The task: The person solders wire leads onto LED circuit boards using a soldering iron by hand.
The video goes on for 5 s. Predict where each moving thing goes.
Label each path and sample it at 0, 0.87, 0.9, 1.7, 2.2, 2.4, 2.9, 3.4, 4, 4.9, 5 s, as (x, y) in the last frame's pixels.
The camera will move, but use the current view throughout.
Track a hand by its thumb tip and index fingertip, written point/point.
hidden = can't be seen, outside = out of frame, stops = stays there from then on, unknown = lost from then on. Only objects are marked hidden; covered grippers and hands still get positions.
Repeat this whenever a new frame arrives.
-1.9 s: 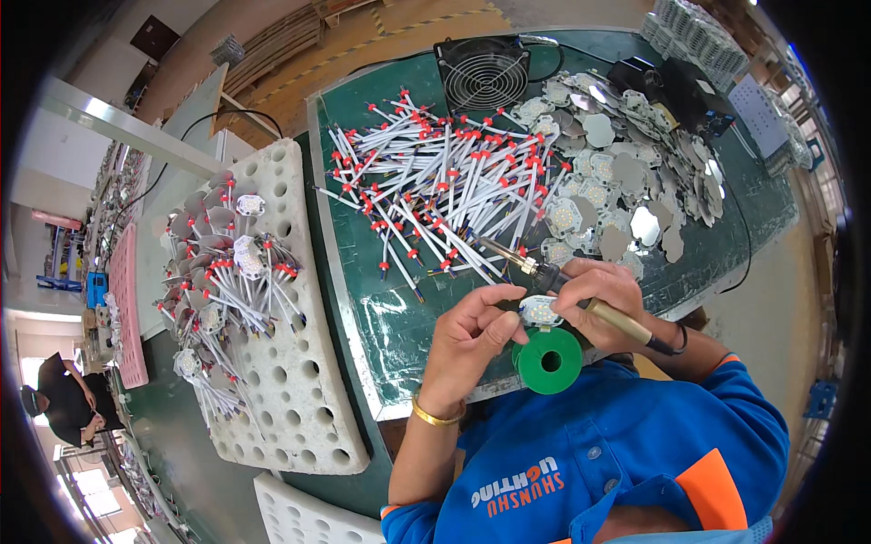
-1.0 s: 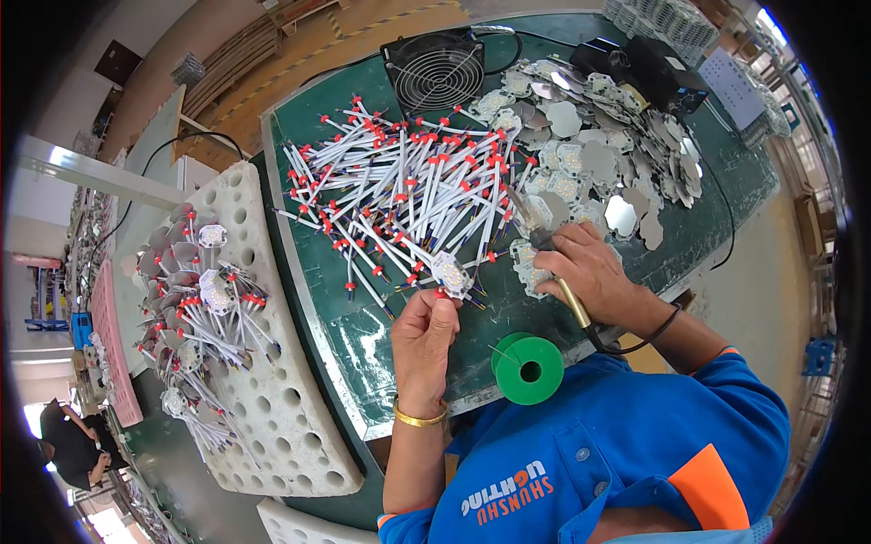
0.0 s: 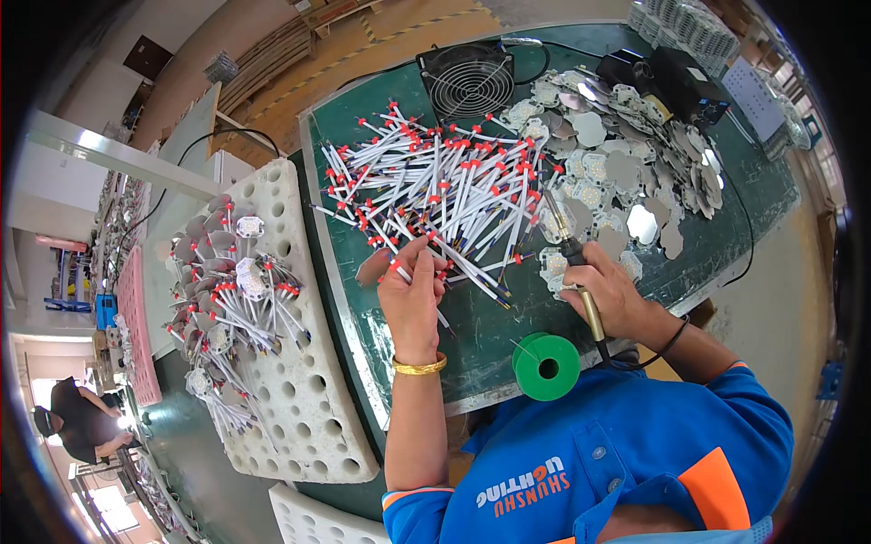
soldering iron with gold handle: (578, 272) (585, 261) (584, 261) (557, 251) (539, 236) (535, 238) (541, 243) (543, 253) (521, 288) (515, 258) (515, 260)
LED board with attached wire lead: (374, 267) (447, 253) (452, 258) (380, 261) (403, 275) (416, 276) (430, 274) (435, 280) (465, 273) (439, 297) (439, 300)
white LED circuit board: (555, 268) (557, 267) (555, 268) (537, 278) (519, 263) (517, 265) (525, 271) (526, 277) (523, 283) (519, 293) (518, 293)
white wire lead with red grommet: (463, 269) (482, 306) (481, 308) (448, 307) (469, 289) (477, 290) (483, 294) (486, 302) (479, 308) (469, 316) (468, 319)
left hand: (424, 249)/(428, 238) (457, 269)/(452, 257) (456, 271)/(452, 259) (416, 264)/(426, 245) (472, 277)/(487, 266) (483, 284)/(492, 272) (488, 292)/(496, 281) (496, 302)/(500, 289) (501, 301)/(505, 302) (502, 309)/(498, 296) (502, 309)/(498, 298)
right hand: (569, 296)/(570, 278) (572, 280)/(577, 262) (570, 280)/(576, 262) (543, 270)/(549, 251) (524, 261)/(530, 236) (523, 263)/(527, 241) (529, 270)/(534, 247) (532, 276)/(538, 263) (534, 319)/(524, 309) (510, 302)/(511, 265) (510, 304)/(508, 267)

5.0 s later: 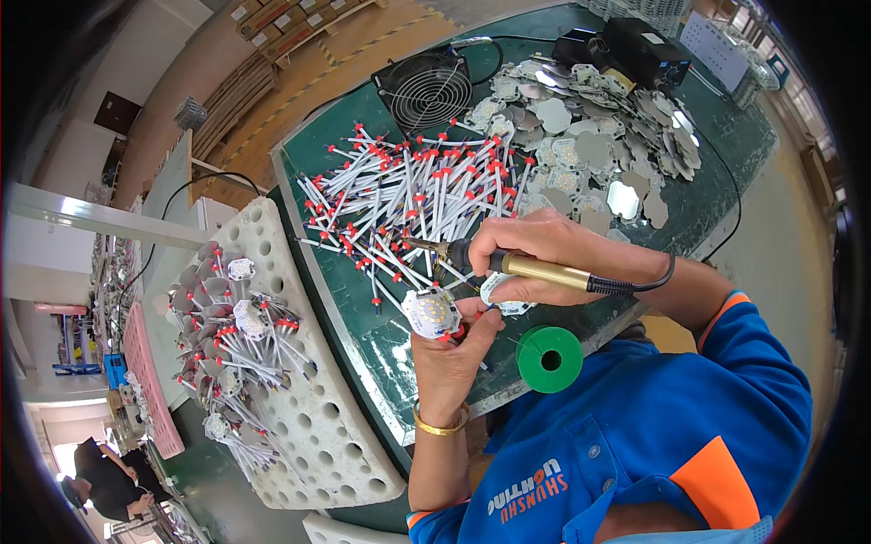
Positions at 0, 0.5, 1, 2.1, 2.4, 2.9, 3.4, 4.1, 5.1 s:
soldering iron with gold handle: (497, 261) (485, 254) (591, 311) (605, 360) (604, 364) (604, 366) (595, 369) (602, 358) (535, 301)
LED board with attached wire lead: (431, 313) (429, 307) (428, 343) (438, 352) (439, 354) (438, 353) (436, 345) (437, 337) (436, 333)
white LED circuit board: (506, 292) (495, 288) (498, 308) (507, 317) stops
white wire lead with red grommet: (463, 326) (458, 326) (458, 357) (468, 367) (468, 368) (468, 367) (468, 361) (465, 355) (464, 352)
left hand: (494, 311)/(489, 301) (487, 310)/(484, 304) (486, 334)/(483, 329) (497, 342)/(493, 333) (495, 343)/(492, 335) (498, 343)/(494, 335) (495, 337)/(493, 330) (495, 341)/(496, 336) (495, 335)/(491, 315)
right hand: (499, 306)/(491, 269) (484, 295)/(479, 259) (618, 368)/(589, 318) (609, 379)/(604, 368) (607, 381)/(602, 372) (604, 372)/(602, 375) (596, 369)/(594, 372) (603, 360)/(602, 365) (522, 311)/(525, 307)

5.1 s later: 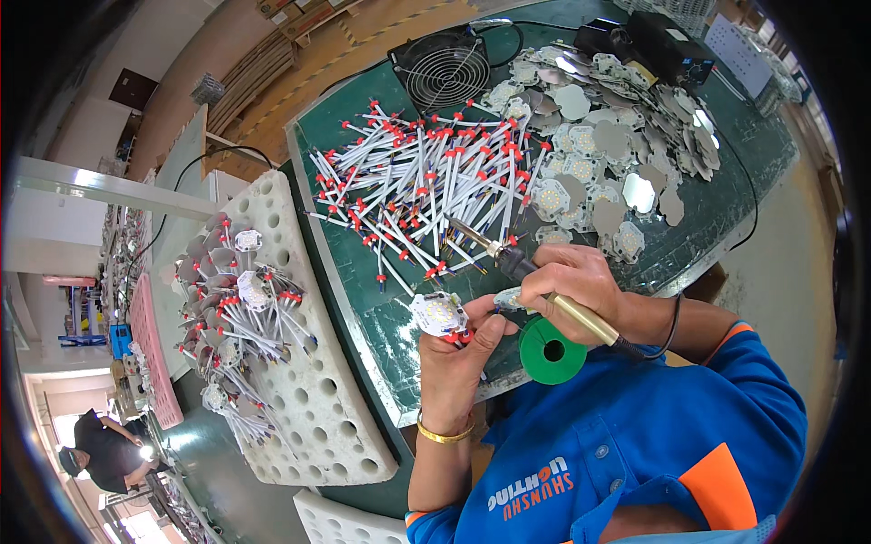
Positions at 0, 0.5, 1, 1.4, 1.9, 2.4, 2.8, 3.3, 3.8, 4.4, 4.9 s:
soldering iron with gold handle: (542, 287) (550, 298) (552, 317) (553, 331) (582, 305) (522, 223) (548, 208) (532, 208) (606, 231) (620, 287) (617, 285)
LED board with attached wire lead: (438, 313) (445, 321) (408, 336) (468, 331) (451, 302) (393, 282) (401, 264) (416, 261) (397, 270) (389, 280) (393, 278)
white LED circuit board: (512, 299) (521, 309) (486, 304) (517, 297) (507, 278) (474, 250) (488, 238) (505, 246) (503, 253) stops
white wire lead with red grommet: (465, 335) (472, 340) (439, 347) hidden hidden hidden (433, 283) (444, 287) (433, 299) (427, 311) (430, 308)
left hand: (498, 320)/(496, 299) (505, 322)/(503, 307) (467, 323)/(460, 309) (508, 314)/(506, 302) (497, 296)/(492, 290) (451, 266)/(455, 254) (465, 258)/(470, 249) (482, 266)/(483, 253) (470, 278)/(472, 264) (470, 285)/(468, 272) (471, 285)/(466, 270)
right hand: (528, 297)/(530, 292) (534, 315)/(542, 309) (544, 342)/(545, 332) (535, 347)/(544, 350) (534, 347)/(562, 343) (499, 262)/(509, 234) (503, 249)/(516, 218) (509, 241)/(517, 215) (635, 308)/(598, 235) (628, 295)/(622, 312) (616, 288)/(611, 308)

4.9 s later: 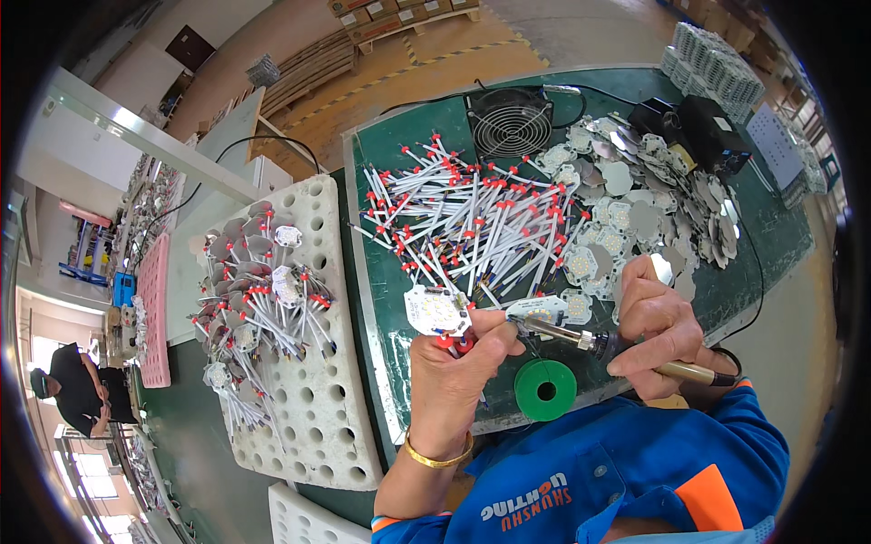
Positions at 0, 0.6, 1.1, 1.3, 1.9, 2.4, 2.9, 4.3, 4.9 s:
soldering iron with gold handle: (626, 354) (607, 302) (593, 297) (590, 303) (594, 306) (580, 315) (570, 295) (508, 317) (500, 314)
LED board with attached wire lead: (437, 311) (459, 299) (476, 312) (488, 320) (508, 385) (483, 327) (468, 313) (452, 322) (448, 320)
white LED circuit board: (538, 310) (540, 309) (561, 320) (560, 332) (556, 321) (549, 347) (537, 318) (505, 281) hidden
white wire lead with red grommet: (464, 344) (477, 322) (498, 339) (502, 349) hidden hidden (491, 340) hidden hidden
left hand: (505, 331)/(501, 317) (511, 319)/(518, 311) (531, 333)/(532, 327) (532, 343)/(534, 337) (530, 349)/(523, 336) (529, 354)/(524, 337) (522, 339)/(522, 315) (504, 337)/(504, 318) (499, 342)/(493, 309)
right hand: (624, 356)/(617, 372) (594, 323)/(592, 311) (574, 318)/(586, 302) (569, 324)/(578, 305) (569, 316)/(584, 308) (560, 336)/(569, 315) (551, 315)/(560, 293) (497, 345)/(500, 319) (493, 340)/(494, 317)

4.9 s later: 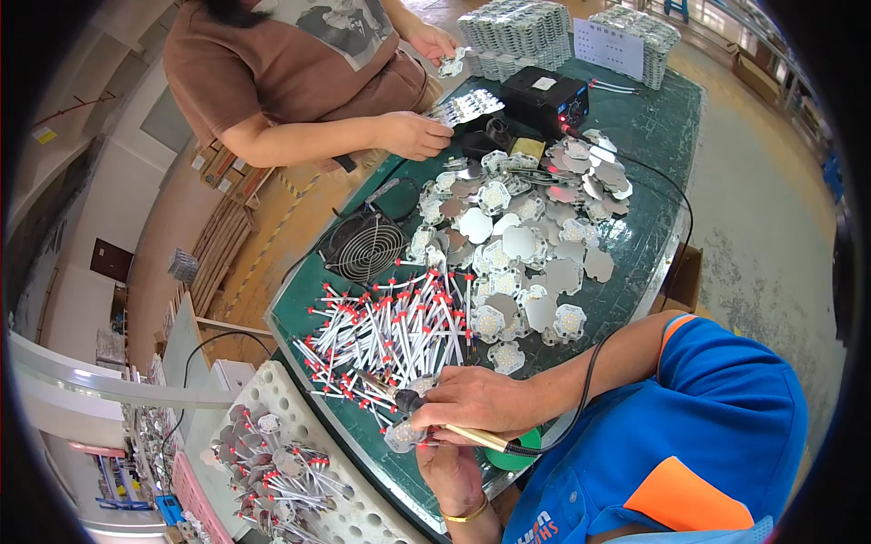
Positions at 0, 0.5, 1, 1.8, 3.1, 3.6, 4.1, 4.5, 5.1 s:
soldering iron with gold handle: (430, 415) (433, 419) (471, 384) (451, 378) (451, 431) (507, 309) (499, 233) (507, 298) (461, 421)
LED board with attached wire lead: (403, 435) (395, 440) (358, 452) (393, 452) (400, 459) (397, 465) (402, 455) (402, 456) hidden
white wire lead with red grommet: hidden hidden (422, 457) hidden hidden (439, 442) (438, 444) (441, 443) hidden
left hand: (452, 429)/(434, 406) (447, 436)/(427, 405) (367, 459)/(370, 446) (427, 406)/(429, 389) (435, 428)/(431, 418) (433, 427)/(438, 421) (437, 422)/(441, 418) (439, 423)/(442, 419) (418, 429)/(426, 433)
right hand: (439, 434)/(423, 422) (443, 438)/(427, 427) (456, 416)/(457, 397) (444, 402)/(435, 384) (461, 437)/(443, 438) (508, 320)/(496, 323) (504, 231)/(484, 234) (512, 305)/(496, 308) (466, 436)/(458, 428)

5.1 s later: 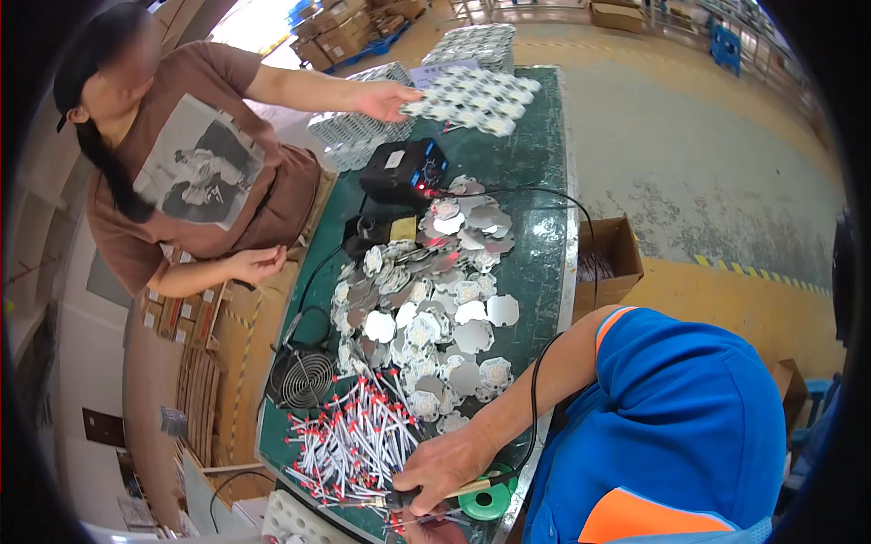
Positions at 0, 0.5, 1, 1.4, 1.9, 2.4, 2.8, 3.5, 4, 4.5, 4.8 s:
soldering iron with gold handle: (429, 495) (426, 488) (407, 485) (403, 498) (402, 460) (399, 461) (397, 465) (399, 475) (403, 466) (462, 485) (463, 488)
LED board with attached wire lead: hidden hidden hidden outside outside (411, 535) (412, 538) (412, 536) outside outside outside
white LED circuit board: hidden hidden hidden hidden (391, 535) (403, 512) (403, 515) (405, 512) (395, 527) (384, 542) (382, 543)
white wire lead with red grommet: hidden hidden hidden hidden (412, 527) (420, 516) (420, 515) (423, 515) (413, 529) (403, 540) (401, 542)
white LED circuit board: hidden hidden hidden hidden (402, 485) (408, 478) (409, 480) (410, 486) (401, 490) (387, 500) (386, 502)
left hand: (405, 510)/(413, 511) (402, 504)/(408, 504) (402, 520)/(410, 518) (415, 517)/(417, 515) (405, 507)/(407, 499) (421, 491)/(417, 485) (424, 492)/(419, 485) (428, 492)/(422, 491) (417, 505)/(414, 502) (401, 517)/(406, 516) (398, 518)/(402, 517)
right hand: (439, 505)/(428, 501) (436, 501)/(431, 494) (414, 504)/(400, 492) (420, 501)/(401, 503) (412, 475)/(396, 471) (409, 474)/(392, 472) (405, 479)/(393, 475) (408, 485)/(395, 486) (421, 491)/(400, 475) (476, 482)/(456, 500) (473, 481)/(457, 506)

